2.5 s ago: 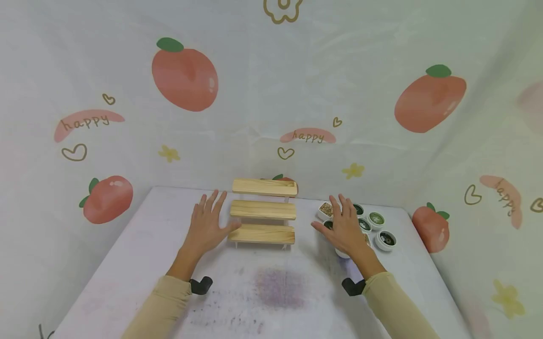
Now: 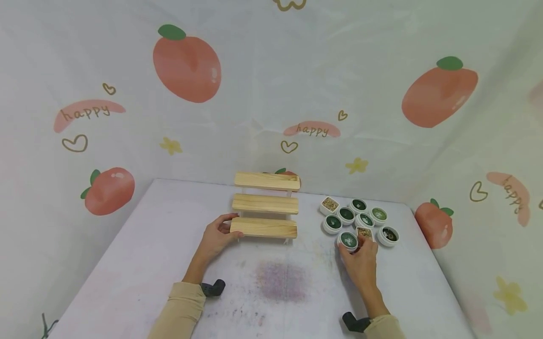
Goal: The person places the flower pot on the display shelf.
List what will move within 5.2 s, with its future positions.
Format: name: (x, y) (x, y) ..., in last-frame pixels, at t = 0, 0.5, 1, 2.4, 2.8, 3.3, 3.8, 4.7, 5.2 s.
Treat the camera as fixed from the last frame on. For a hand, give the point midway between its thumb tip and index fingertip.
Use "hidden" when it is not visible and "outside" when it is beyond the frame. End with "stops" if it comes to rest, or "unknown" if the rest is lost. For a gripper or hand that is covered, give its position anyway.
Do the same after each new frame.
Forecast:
round white pot with pale green succulent: (348, 241) (343, 240) (324, 228) (271, 219) (255, 220) (247, 221) stops
right hand: (349, 244) (343, 242) (322, 232) (267, 220) (251, 222) (243, 222) (241, 223) (267, 217) (300, 212)

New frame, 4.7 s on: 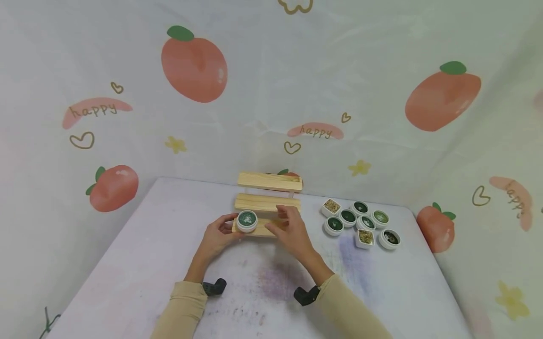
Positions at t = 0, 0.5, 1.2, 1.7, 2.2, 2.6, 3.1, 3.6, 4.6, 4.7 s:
round white pot with dark green succulent: (333, 226) (333, 226) (334, 224) (334, 225) (333, 225) (329, 221) (319, 216) (303, 217) (272, 221) (272, 221)
right hand: (269, 217) (302, 213) (331, 220) (332, 223) (332, 223) (327, 220) (314, 215) (300, 217) (269, 222) (268, 222)

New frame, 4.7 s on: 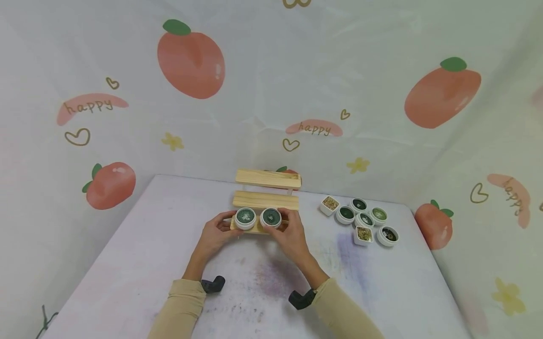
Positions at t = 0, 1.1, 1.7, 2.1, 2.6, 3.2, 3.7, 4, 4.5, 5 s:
square white pot with tan succulent: (329, 205) (329, 205) (329, 205) (329, 205) (329, 205) (329, 204) (328, 204) (328, 203) (326, 200) (313, 200)
right hand: (267, 220) (264, 221) (280, 218) (299, 208) (319, 201) (324, 203) (326, 205) (325, 204) (322, 201) (312, 201)

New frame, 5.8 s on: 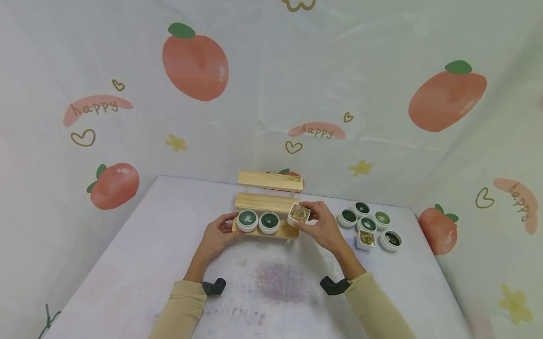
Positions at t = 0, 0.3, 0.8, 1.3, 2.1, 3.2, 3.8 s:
square white pot with tan succulent: (299, 215) (295, 220) (290, 223) stops
right hand: (294, 215) (290, 220) (286, 224) (285, 224) (308, 216) (342, 215) (340, 216)

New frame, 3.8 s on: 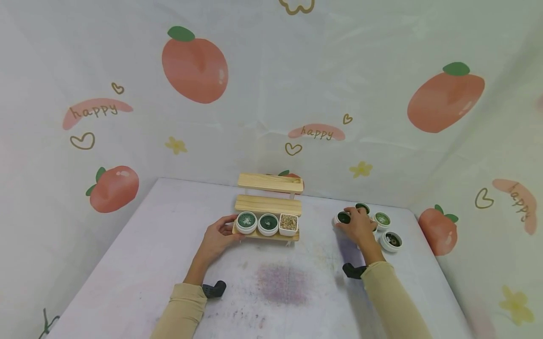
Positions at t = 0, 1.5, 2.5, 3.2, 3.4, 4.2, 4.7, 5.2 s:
round white pot with dark green succulent: (343, 218) (302, 201) (256, 202) (247, 199) stops
right hand: (340, 217) (298, 201) (252, 202) (244, 198) (245, 196) (259, 196) (285, 200) (322, 206)

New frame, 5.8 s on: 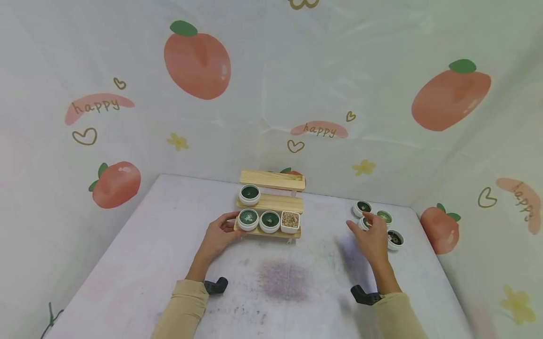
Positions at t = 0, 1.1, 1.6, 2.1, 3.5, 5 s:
square white pot with yellow-green succulent: hidden (368, 238) (365, 231) (348, 217) (284, 197) (271, 194)
right hand: (356, 219) (368, 236) (361, 229) (345, 216) (283, 198) (272, 196)

